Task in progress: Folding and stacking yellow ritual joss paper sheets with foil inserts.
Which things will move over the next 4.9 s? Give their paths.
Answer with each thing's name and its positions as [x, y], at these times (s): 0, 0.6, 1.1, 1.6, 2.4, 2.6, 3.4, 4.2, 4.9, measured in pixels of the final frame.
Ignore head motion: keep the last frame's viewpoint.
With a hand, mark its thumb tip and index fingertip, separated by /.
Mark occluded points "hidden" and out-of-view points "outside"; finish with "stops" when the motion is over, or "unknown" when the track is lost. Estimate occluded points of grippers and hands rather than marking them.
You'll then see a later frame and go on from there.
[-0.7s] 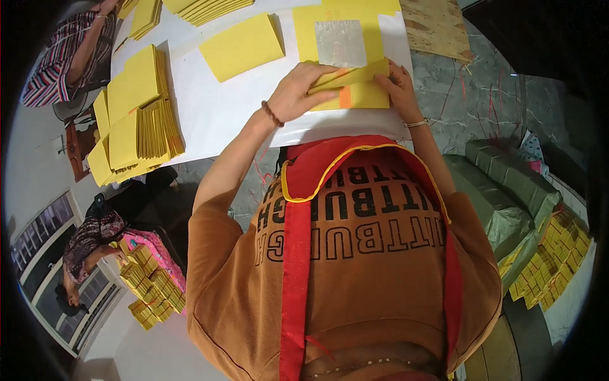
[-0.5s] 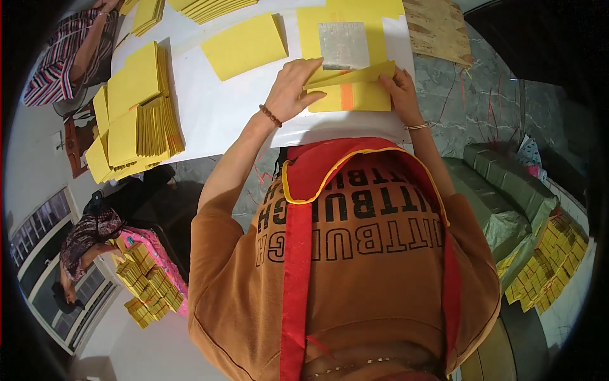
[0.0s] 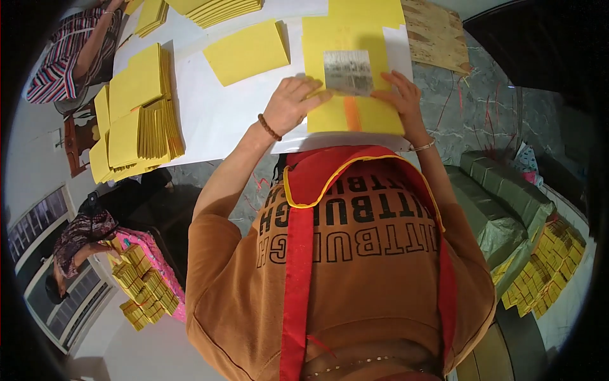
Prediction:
yellow joss paper sheet with silver foil: [350, 84] [344, 67] [346, 66] [347, 65] [345, 70] [340, 65] [249, 52] stops
left hand: [310, 101]/[326, 90] [315, 71]/[312, 75] [317, 75]/[304, 58] [331, 81]/[328, 54] [348, 88]/[359, 72] [339, 85]/[352, 68] [250, 76]/[260, 49] [267, 72]/[264, 49] [334, 115]/[340, 98]
right hand: [384, 104]/[379, 88] [374, 82]/[382, 67] [377, 89]/[376, 82] [371, 85]/[375, 83] [384, 87]/[384, 81] [403, 87]/[394, 78] [388, 90]/[390, 81] [387, 87]/[391, 76] [385, 80]/[379, 75]

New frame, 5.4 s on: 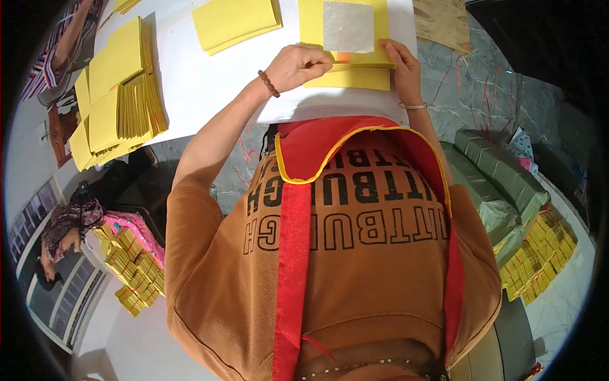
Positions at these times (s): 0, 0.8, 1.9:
left hand: [326, 67]/[324, 67] [304, 61]/[317, 38] [304, 37]/[300, 40]
right hand: [389, 48]/[381, 43] [378, 61]/[378, 49] [372, 41]/[380, 31]

